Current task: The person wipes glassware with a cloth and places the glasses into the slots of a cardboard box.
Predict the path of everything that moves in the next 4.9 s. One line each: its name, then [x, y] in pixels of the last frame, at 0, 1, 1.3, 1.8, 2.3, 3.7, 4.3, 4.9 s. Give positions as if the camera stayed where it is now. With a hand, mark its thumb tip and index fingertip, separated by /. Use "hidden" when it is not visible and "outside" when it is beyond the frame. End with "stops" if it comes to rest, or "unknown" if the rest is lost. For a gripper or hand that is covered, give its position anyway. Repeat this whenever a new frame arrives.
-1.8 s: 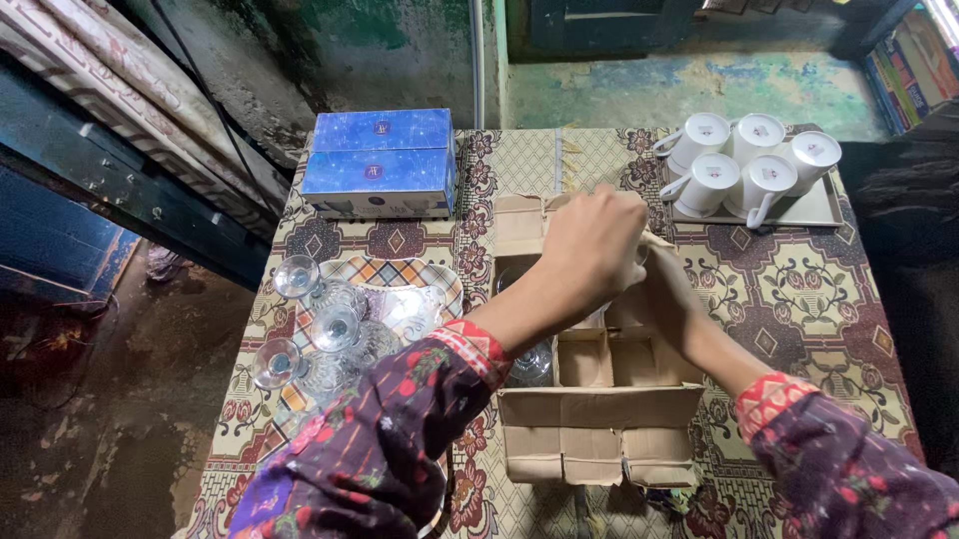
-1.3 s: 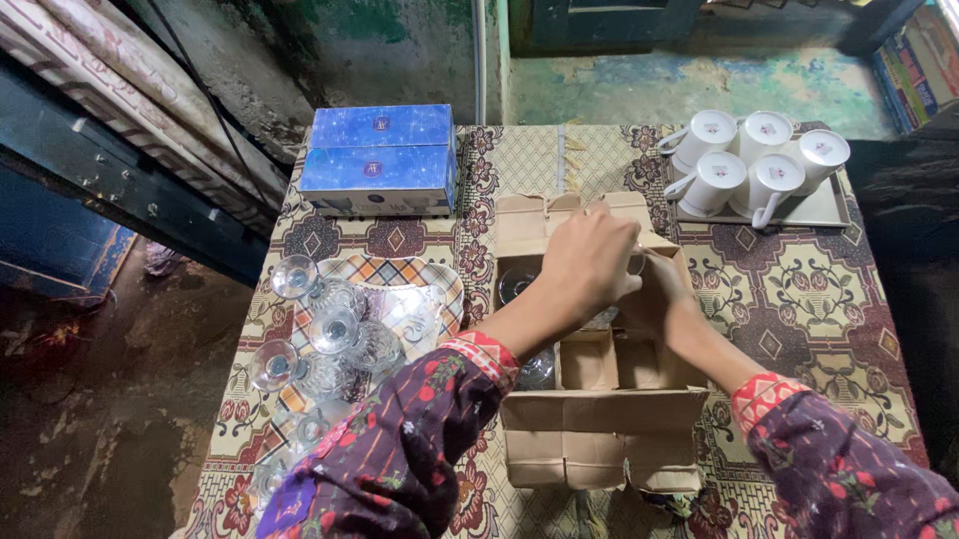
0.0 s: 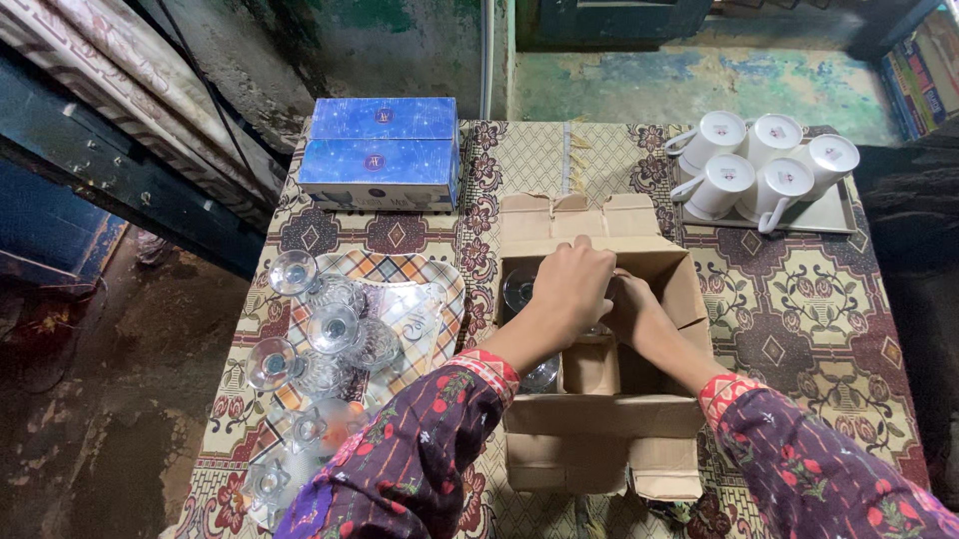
clear stemmed glass: [352, 337] [352, 337] [352, 337] [332, 335] [345, 306] [649, 369] [604, 362] [606, 363]
left hand: [603, 308]/[597, 275] [478, 295]/[470, 253] [363, 326]/[339, 283] [342, 346]/[320, 298] [345, 319]/[323, 269] [730, 371]/[677, 304] [646, 354]/[613, 307] [616, 381]/[600, 342]
right hand: [593, 310]/[589, 287] [621, 280]/[617, 253] [458, 310]/[451, 281] [360, 363]/[358, 309] [358, 317]/[356, 301] [670, 345]/[685, 325] [608, 351]/[631, 341] [642, 351]/[630, 323]

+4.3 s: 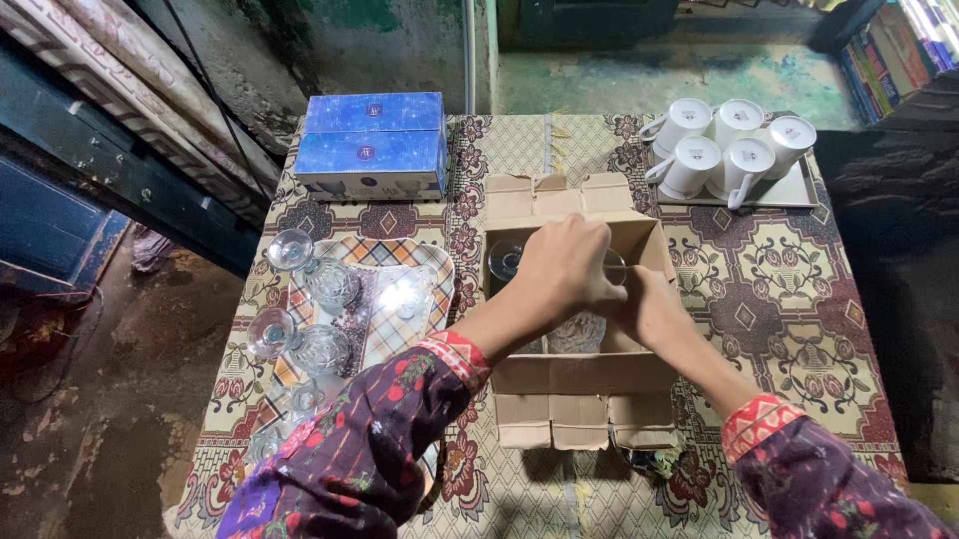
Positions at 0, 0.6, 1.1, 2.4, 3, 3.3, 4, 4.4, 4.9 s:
clear stemmed glass: [313, 269] [313, 269] [313, 269] [319, 265] [323, 260] [334, 248] [420, 159] [557, 183] [685, 210]
left hand: [620, 295]/[590, 255] [597, 328]/[581, 294] [583, 339]/[585, 303] [294, 240]/[285, 220] [303, 253]/[287, 218] [304, 241]/[289, 212] [398, 178]/[367, 133] [596, 159]/[560, 83] [741, 195]/[722, 135]
right hand: [589, 303]/[610, 293] [624, 311]/[612, 286] [609, 325]/[605, 311] [329, 261]/[333, 236] [320, 267]/[318, 254] [323, 251]/[329, 247] [397, 180]/[394, 168] [560, 179]/[560, 145] [682, 195]/[707, 188]

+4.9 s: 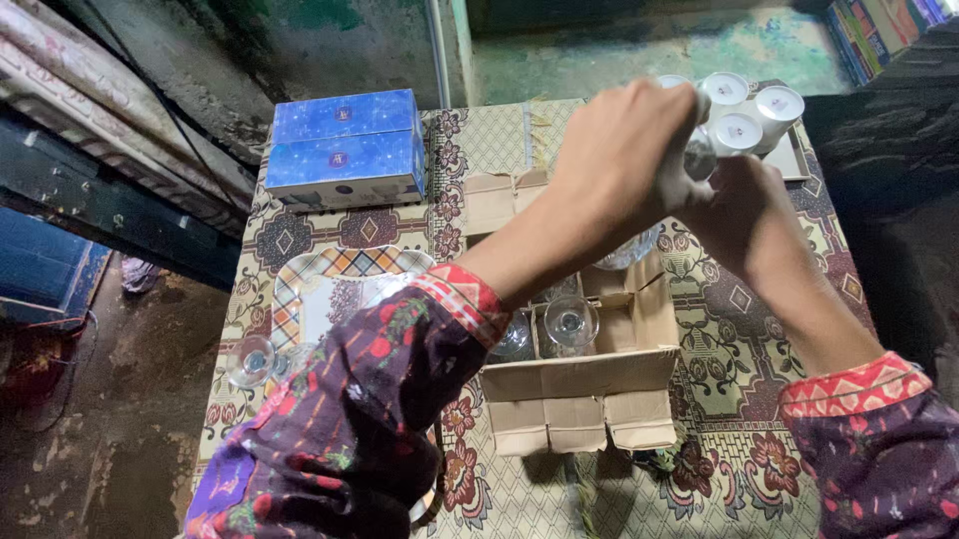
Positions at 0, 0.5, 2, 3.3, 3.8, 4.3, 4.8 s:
clear stemmed glass: [659, 202] [647, 244] [618, 263] [610, 251] stops
clear stemmed glass: [274, 364] [274, 364] [274, 364] [274, 364] [279, 349] [277, 345] [264, 311]
left hand: [711, 188]/[685, 125] [672, 241]/[660, 192] [617, 249]/[623, 234] [311, 299]/[284, 266] [274, 357]/[240, 314] [265, 356]/[239, 316] [239, 322]/[207, 277]
right hand: [654, 187]/[680, 178] [649, 238]/[648, 215] [655, 259]/[650, 226] [387, 309]/[387, 293] [289, 370]/[271, 310] [273, 363]/[259, 325] [243, 329]/[223, 285]

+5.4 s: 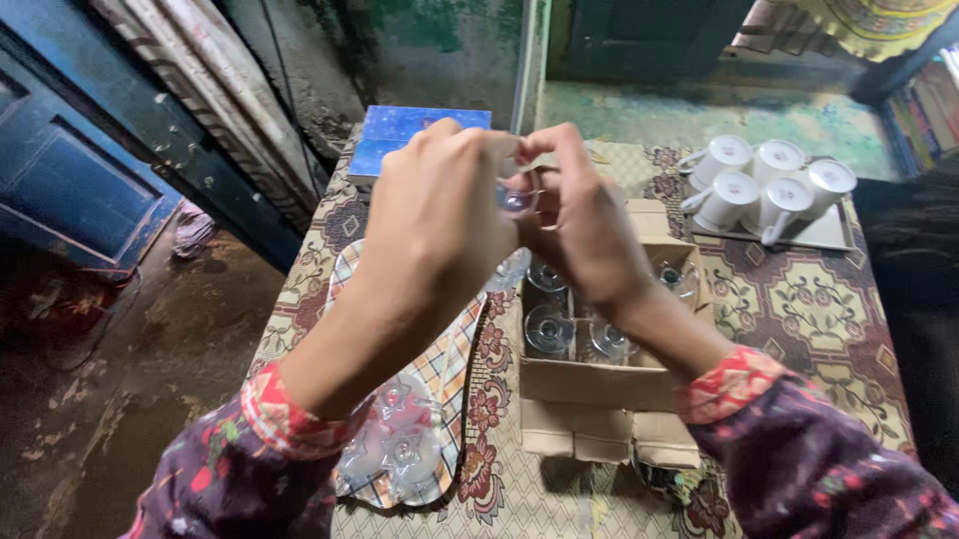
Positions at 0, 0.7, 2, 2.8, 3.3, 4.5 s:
clear stemmed glass: [512, 225] [762, 282] [722, 320] [693, 340] [686, 346] [675, 348]
left hand: [485, 205]/[500, 163] [779, 239]/[782, 236] [745, 324]/[727, 279] [701, 356]/[689, 316] [682, 367]/[683, 330] [526, 398]/[502, 372]
right hand: [495, 224]/[523, 160] [757, 274]/[760, 218] [737, 320]/[735, 260] [708, 335]/[704, 311] [722, 343]/[709, 315] [734, 407]/[732, 395]

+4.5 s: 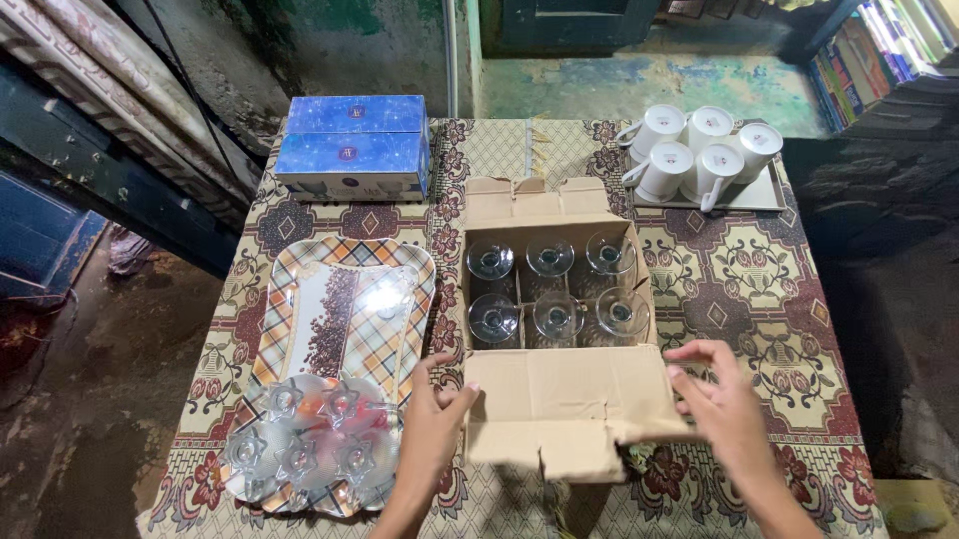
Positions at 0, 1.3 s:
cardboard box with dividers: [557, 322] [545, 281]
left hand: [473, 387]/[449, 363] [493, 276]/[487, 275]
right hand: [675, 372]/[674, 360] [572, 276]/[570, 258]

